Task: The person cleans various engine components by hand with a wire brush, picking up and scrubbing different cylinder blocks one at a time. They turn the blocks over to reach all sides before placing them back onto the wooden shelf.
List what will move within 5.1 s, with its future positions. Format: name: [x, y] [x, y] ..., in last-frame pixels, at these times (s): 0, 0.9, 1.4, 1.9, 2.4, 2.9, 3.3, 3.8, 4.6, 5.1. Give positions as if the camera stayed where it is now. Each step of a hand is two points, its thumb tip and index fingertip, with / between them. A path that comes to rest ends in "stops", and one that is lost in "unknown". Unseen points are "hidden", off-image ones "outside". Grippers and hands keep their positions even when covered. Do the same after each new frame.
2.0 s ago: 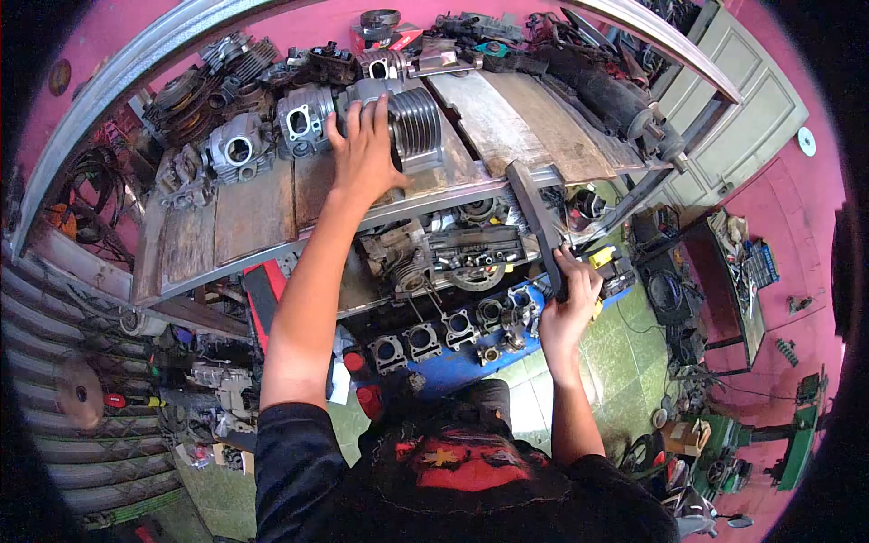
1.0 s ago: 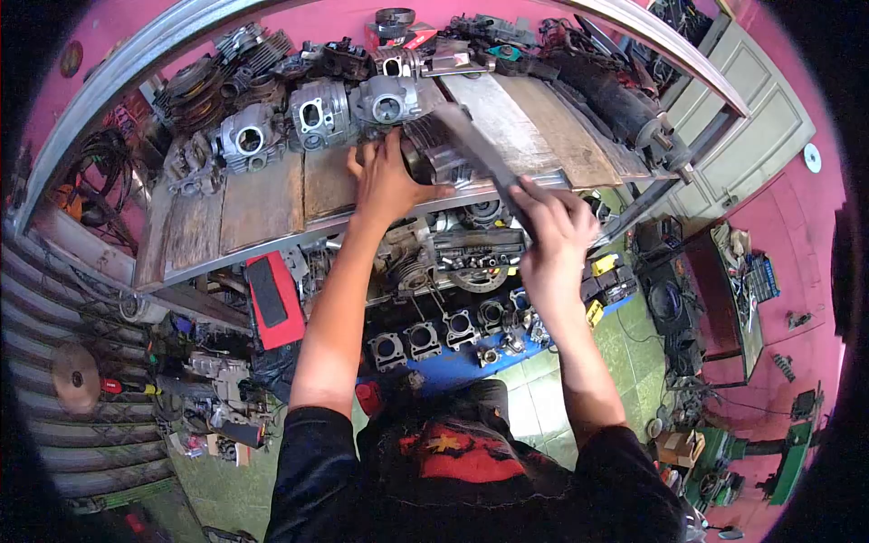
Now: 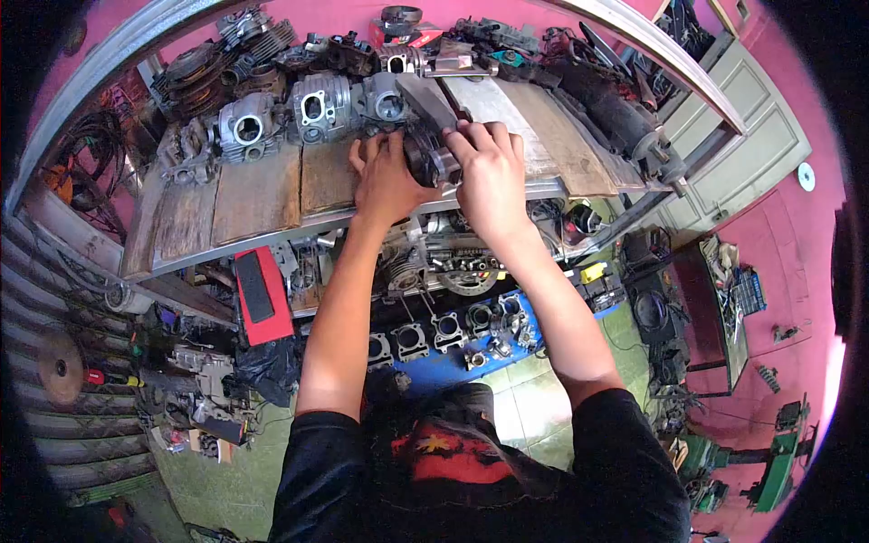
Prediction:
long dark wire brush: [437, 114] [495, 177] [488, 162] [463, 149] [475, 158] [529, 262] [544, 255] [547, 204] [496, 183] [499, 171]
finned cylinder block with reddish gasket face: [432, 155] [442, 153] [439, 153] [431, 156] [434, 158] [445, 153] [449, 138] [460, 142] [444, 146] [446, 144]
left hand: [442, 190]/[397, 130] [437, 187]/[399, 125] [441, 189]/[399, 130] [435, 191]/[400, 127] [437, 189]/[402, 130] [441, 205]/[456, 152] [440, 175]/[445, 115] [461, 178]/[442, 109] [455, 179]/[426, 112] [451, 178]/[422, 112]
right hand: [478, 176]/[453, 133] [532, 266]/[518, 208] [524, 241]/[511, 187] [495, 247]/[483, 200] [493, 245]/[488, 196] [537, 337]/[543, 298] [551, 332]/[559, 293] [558, 292]/[566, 241] [516, 269]/[509, 221] [509, 257]/[511, 208]

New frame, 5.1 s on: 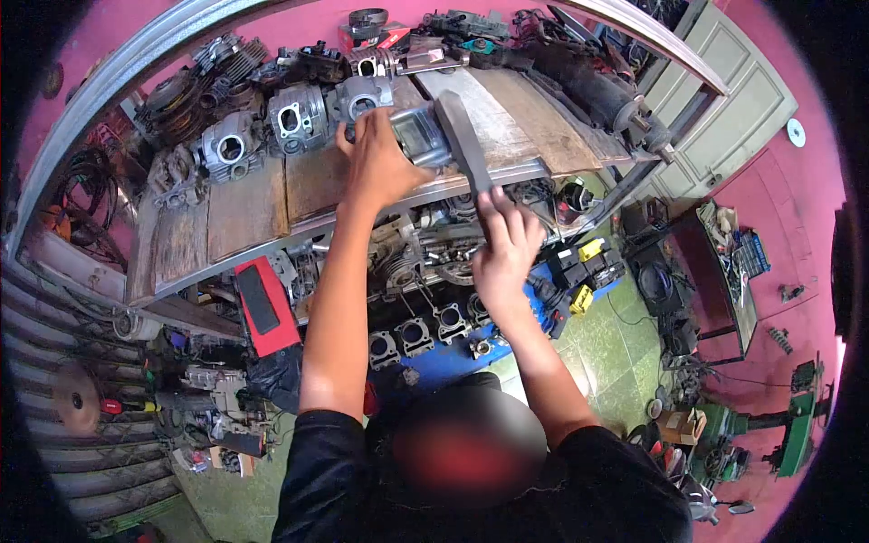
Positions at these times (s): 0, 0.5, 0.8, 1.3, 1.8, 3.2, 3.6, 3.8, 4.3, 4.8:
long dark wire brush: [470, 157] [525, 172] [511, 147] [514, 147] [514, 147] [479, 130] [398, 112] [458, 157] [466, 144] [471, 122]
finned cylinder block with reddish gasket face: [418, 138] [422, 136] [423, 132] [421, 135] [401, 145] [414, 142] [405, 145] [415, 143] stops
left hand: [428, 171]/[391, 111] [425, 171]/[397, 106] [439, 175]/[408, 113] [435, 168]/[405, 106] [418, 186]/[373, 120] [438, 176]/[381, 133] [435, 176]/[380, 134] [434, 175]/[383, 130] [434, 180]/[380, 136] [432, 179]/[378, 140]
right hand: [492, 241]/[486, 192] [534, 218]/[540, 185] [512, 182]/[521, 155] [453, 182]/[462, 138] [434, 178]/[430, 151] [532, 188]/[508, 128] [440, 151]/[418, 119] [523, 227]/[486, 170] [521, 206]/[490, 155] [517, 175]/[493, 128]

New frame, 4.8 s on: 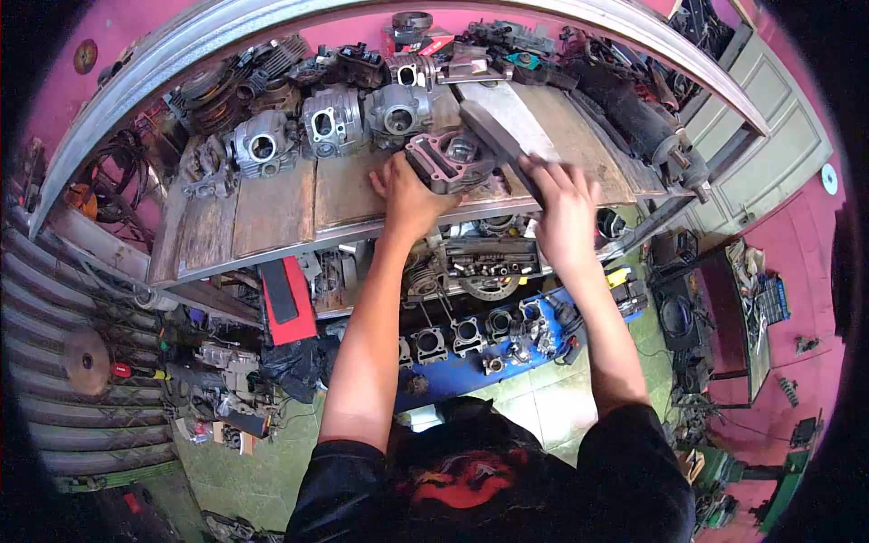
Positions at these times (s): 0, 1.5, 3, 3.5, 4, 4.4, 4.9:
long dark wire brush: [505, 149] [490, 149] [557, 155] stops
finned cylinder block with reddish gasket face: [451, 160] [446, 161] [446, 159] [446, 163] [452, 163] [416, 162] [245, 207]
left hand: [462, 200]/[411, 154] [463, 199]/[407, 154] [457, 196]/[406, 151] [433, 154]/[400, 162] [436, 162]/[418, 158] [391, 193]/[360, 135] [221, 248]/[192, 204]
right hand: [547, 208]/[527, 158] [540, 189]/[510, 149] [567, 185]/[575, 161] [483, 146]/[485, 147] [486, 155]/[482, 158] [458, 190]/[460, 134] [282, 225]/[266, 186]

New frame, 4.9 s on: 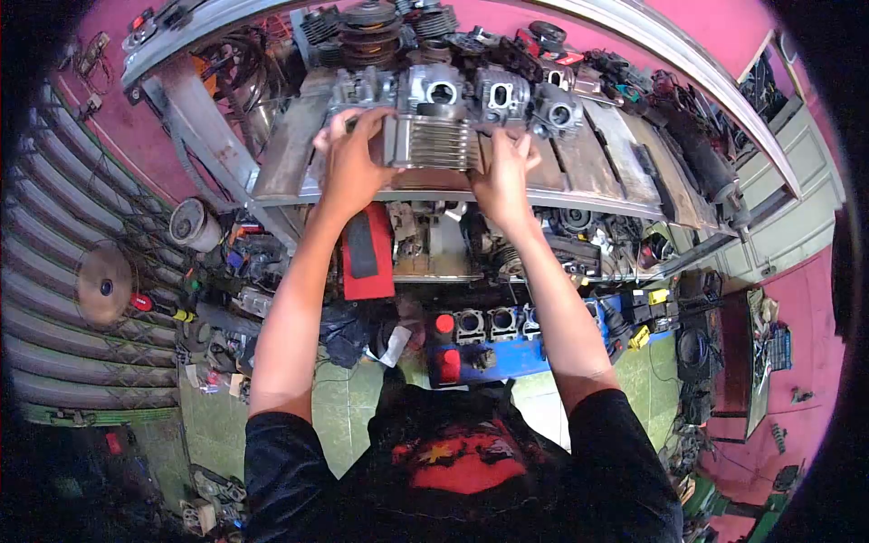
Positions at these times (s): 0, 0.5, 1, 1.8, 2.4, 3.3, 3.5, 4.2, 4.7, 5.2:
finned cylinder block with reddish gasket face: [430, 140] [373, 149] [366, 151] [360, 144] [352, 140] stops
left hand: [400, 170]/[390, 114] [330, 176]/[325, 130] [332, 181]/[325, 128] [333, 171]/[322, 135] [344, 204]/[321, 178] [478, 369]/[480, 355] [486, 363]/[485, 348] [471, 322]/[467, 318] [469, 319]/[467, 314] [467, 321]/[473, 305]
right hand: [473, 167]/[479, 127] [411, 167]/[408, 126] [392, 184]/[398, 138] [373, 171]/[388, 133] [403, 233]/[416, 196] [523, 397]/[531, 385] [518, 375]/[520, 362] [477, 327]/[477, 318] [476, 327]/[474, 313] [482, 326]/[483, 309]

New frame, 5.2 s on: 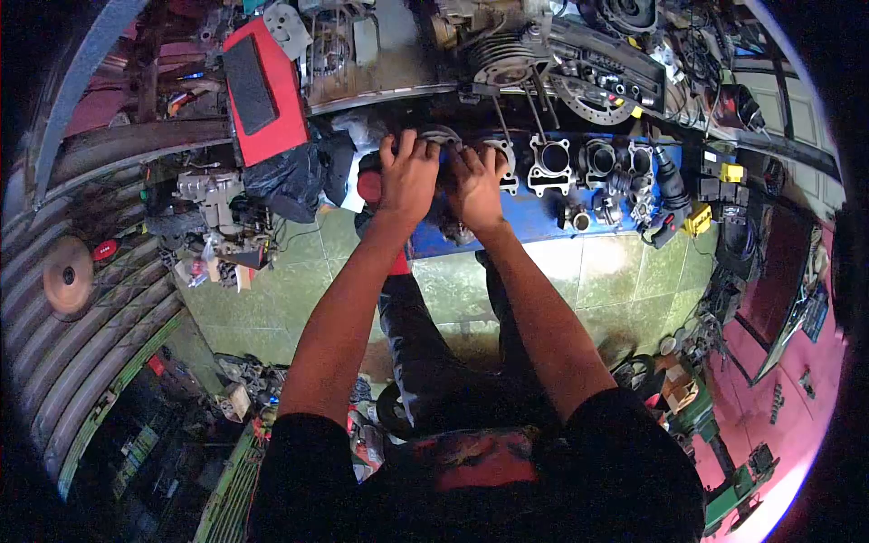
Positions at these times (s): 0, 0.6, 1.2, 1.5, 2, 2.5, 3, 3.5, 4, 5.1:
grey finned cylinder block with dark sleeve: [441, 155] [441, 195] hidden hidden hidden hidden hidden hidden hidden hidden
left hand: [422, 174]/[430, 144] [417, 249]/[424, 185] unknown
right hand: [450, 179]/[450, 150] [460, 250]/[453, 189] unknown

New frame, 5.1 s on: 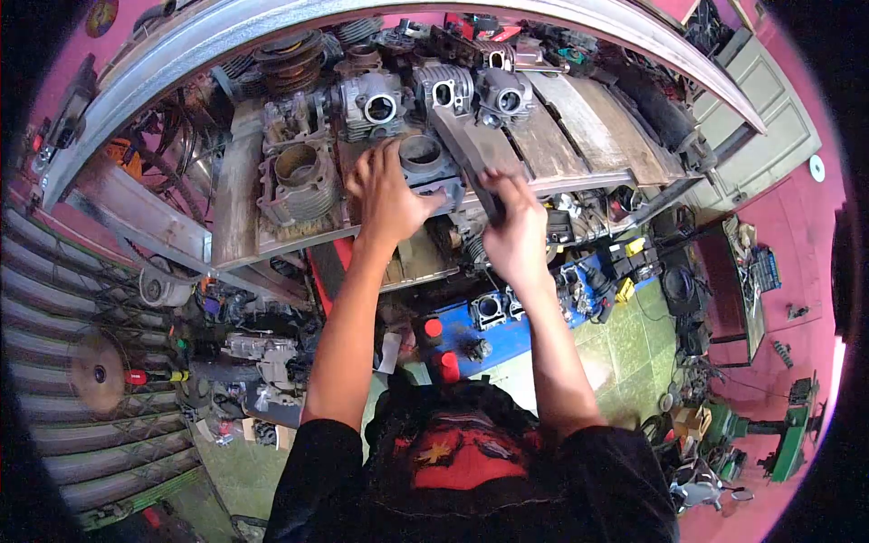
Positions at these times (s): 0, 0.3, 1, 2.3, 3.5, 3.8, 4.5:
long dark wire brush: [468, 163] [472, 162] [462, 150] [481, 197] [521, 206] [539, 200] [482, 168]
left hand: [436, 196]/[403, 139] [434, 198]/[401, 141] [432, 196]/[403, 139] [437, 196]/[401, 140] [456, 177]/[402, 139] [446, 160]/[404, 146] [435, 145]/[412, 126]
right hand: [497, 218]/[486, 178] [503, 215]/[491, 178] [488, 203]/[478, 166] [508, 262]/[498, 223] [549, 276]/[543, 233] [559, 273]/[566, 225] [508, 226]/[502, 182]

